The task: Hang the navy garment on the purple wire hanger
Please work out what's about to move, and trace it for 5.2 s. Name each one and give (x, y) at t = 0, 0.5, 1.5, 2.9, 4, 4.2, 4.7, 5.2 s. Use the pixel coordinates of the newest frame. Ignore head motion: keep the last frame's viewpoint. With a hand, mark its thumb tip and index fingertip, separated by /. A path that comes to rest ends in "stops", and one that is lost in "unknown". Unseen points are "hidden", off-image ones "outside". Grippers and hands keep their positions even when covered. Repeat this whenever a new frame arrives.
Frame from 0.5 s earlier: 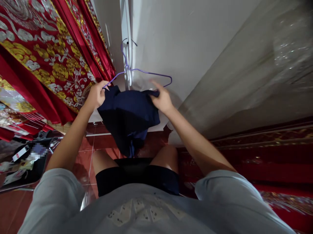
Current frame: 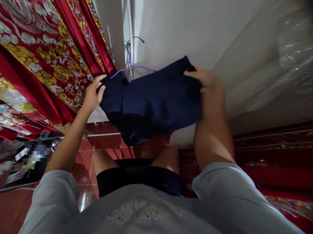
navy garment: (149, 104) (143, 111) (127, 111) (142, 108) (132, 105) (136, 106) (133, 133) (137, 125)
purple wire hanger: (131, 69) (126, 72) (144, 70) (135, 75) stops
left hand: (108, 87)/(107, 79) (111, 88)/(111, 87) unknown

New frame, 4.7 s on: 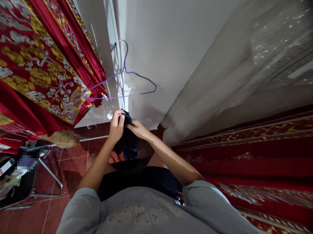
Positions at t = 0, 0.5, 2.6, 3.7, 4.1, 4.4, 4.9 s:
navy garment: (127, 136) (131, 128) (140, 115) (126, 110) (135, 117) (129, 111) (125, 107)
purple wire hanger: (123, 78) (123, 78) (109, 68) (110, 59) (122, 79) (120, 77) (120, 77)
left hand: (124, 114)/(124, 113) (117, 137)/(115, 138) (104, 88)/(106, 76) (103, 111)/(105, 101) (127, 128)/(126, 129) (125, 132)/(122, 131) (125, 132)/(119, 128)
right hand: (126, 126)/(126, 128) (129, 94)/(128, 98) (159, 99)/(157, 100) (163, 61)/(156, 61) (172, 91)/(173, 85) (134, 124)/(136, 124) (127, 131)/(131, 135)

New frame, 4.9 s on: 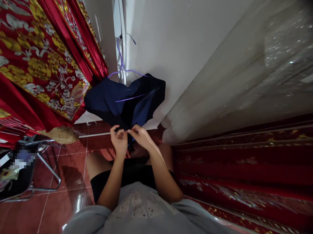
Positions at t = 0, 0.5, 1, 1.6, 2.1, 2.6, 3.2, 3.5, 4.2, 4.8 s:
navy garment: (127, 105) (130, 107) (127, 107) (132, 115) (126, 106) (131, 113) (134, 133) (130, 124) (133, 126) (131, 128)
purple wire hanger: (124, 74) (124, 74) (124, 74) (124, 74) (124, 74) (124, 74) (124, 74) (124, 74) (124, 74) (135, 76)
left hand: (126, 131)/(119, 126) (130, 133)/(131, 130) (133, 132)/(133, 134) (130, 92)/(131, 89) unknown
right hand: (128, 130)/(132, 134) (130, 132)/(130, 134) (132, 95)/(135, 100) (133, 86)/(139, 93) (131, 108)/(134, 112) (135, 125)/(134, 125) (133, 109)/(127, 106) (136, 97)/(139, 98) (150, 101)/(152, 101) (155, 100)/(155, 97)

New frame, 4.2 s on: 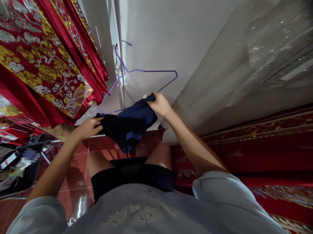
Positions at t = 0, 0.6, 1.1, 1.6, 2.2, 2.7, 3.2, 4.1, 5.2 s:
navy garment: (130, 124) (128, 125) (134, 112) (133, 111) (130, 106) (124, 148) (124, 103) (120, 98) (118, 111)
purple wire hanger: (130, 78) (129, 78) (117, 72) (119, 75) (100, 82) (115, 105) (136, 58) (132, 61) (124, 71)
left hand: (102, 127)/(99, 132) (106, 91)/(108, 89) (86, 81)/(89, 83) (98, 86)/(99, 87) (103, 85)/(101, 86) (132, 99)/(135, 102) (99, 100)/(108, 100) (104, 118)/(103, 117) (110, 130)/(113, 130)

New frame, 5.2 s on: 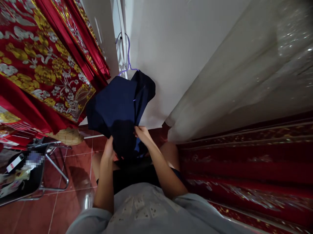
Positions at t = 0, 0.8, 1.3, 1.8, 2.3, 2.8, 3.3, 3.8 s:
navy garment: (122, 112) (139, 106) (139, 104) (138, 114) (128, 107) (142, 114) (135, 139) (129, 127)
left hand: (115, 132)/(118, 133) (136, 135)/(138, 134) (146, 134)/(148, 135) (140, 89)/(140, 87) (86, 105)/(91, 106) (130, 121)/(130, 122) (133, 121)/(134, 115) (115, 138)/(116, 137)
right hand: (133, 126)/(135, 134) (136, 134)/(138, 138) (142, 73)/(142, 87) (137, 85)/(143, 95) (136, 115)/(139, 120) (146, 122)/(146, 125) (132, 124)/(133, 129) unknown

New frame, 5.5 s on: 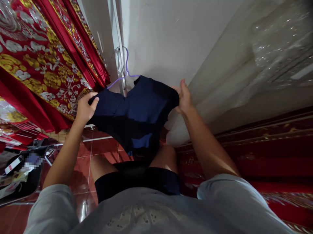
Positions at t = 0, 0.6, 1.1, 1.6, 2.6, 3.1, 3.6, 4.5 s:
navy garment: (136, 114) (124, 132) (114, 127) (131, 109) (128, 103) (127, 105) (127, 106) (126, 110)
purple wire hanger: (126, 77) (96, 92) (100, 99) (124, 68) (122, 77) stops
left hand: (98, 96)/(100, 94) (106, 102)/(115, 104) (98, 98)/(95, 96) (123, 119)/(125, 105) (129, 130)/(120, 121) (133, 133)/(127, 129) (130, 134)/(126, 131) (130, 119)/(129, 113)

